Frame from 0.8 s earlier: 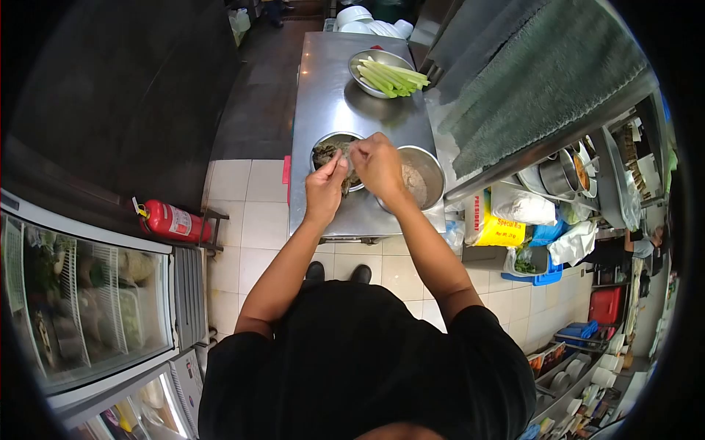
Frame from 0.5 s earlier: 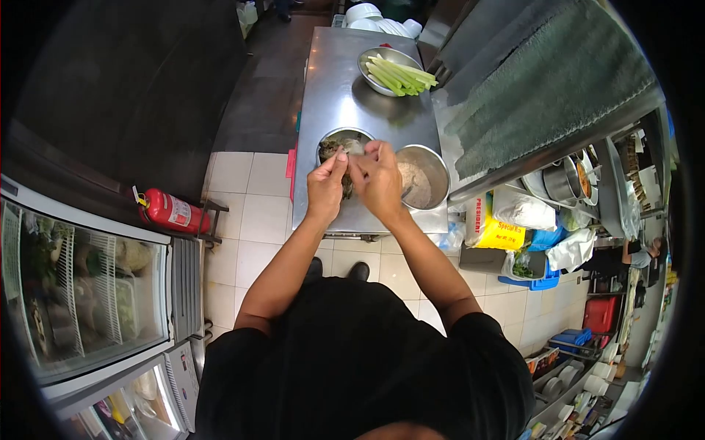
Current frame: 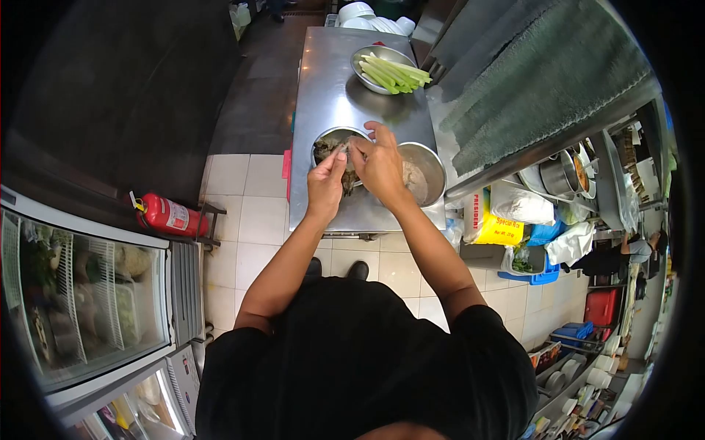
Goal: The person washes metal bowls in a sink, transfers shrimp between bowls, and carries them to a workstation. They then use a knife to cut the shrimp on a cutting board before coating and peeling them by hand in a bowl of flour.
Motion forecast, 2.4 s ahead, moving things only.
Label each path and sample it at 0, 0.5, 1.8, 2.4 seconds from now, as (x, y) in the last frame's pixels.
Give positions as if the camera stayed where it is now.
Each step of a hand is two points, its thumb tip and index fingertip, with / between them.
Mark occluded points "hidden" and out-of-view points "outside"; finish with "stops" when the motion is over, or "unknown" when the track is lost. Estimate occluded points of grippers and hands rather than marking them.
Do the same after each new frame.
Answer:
left hand: (342, 155)/(347, 145) (333, 144)/(339, 142) (338, 153)/(343, 148) (336, 150)/(342, 149)
right hand: (356, 149)/(354, 142) (348, 157)/(345, 150) (348, 153)/(345, 149) (352, 170)/(345, 158)

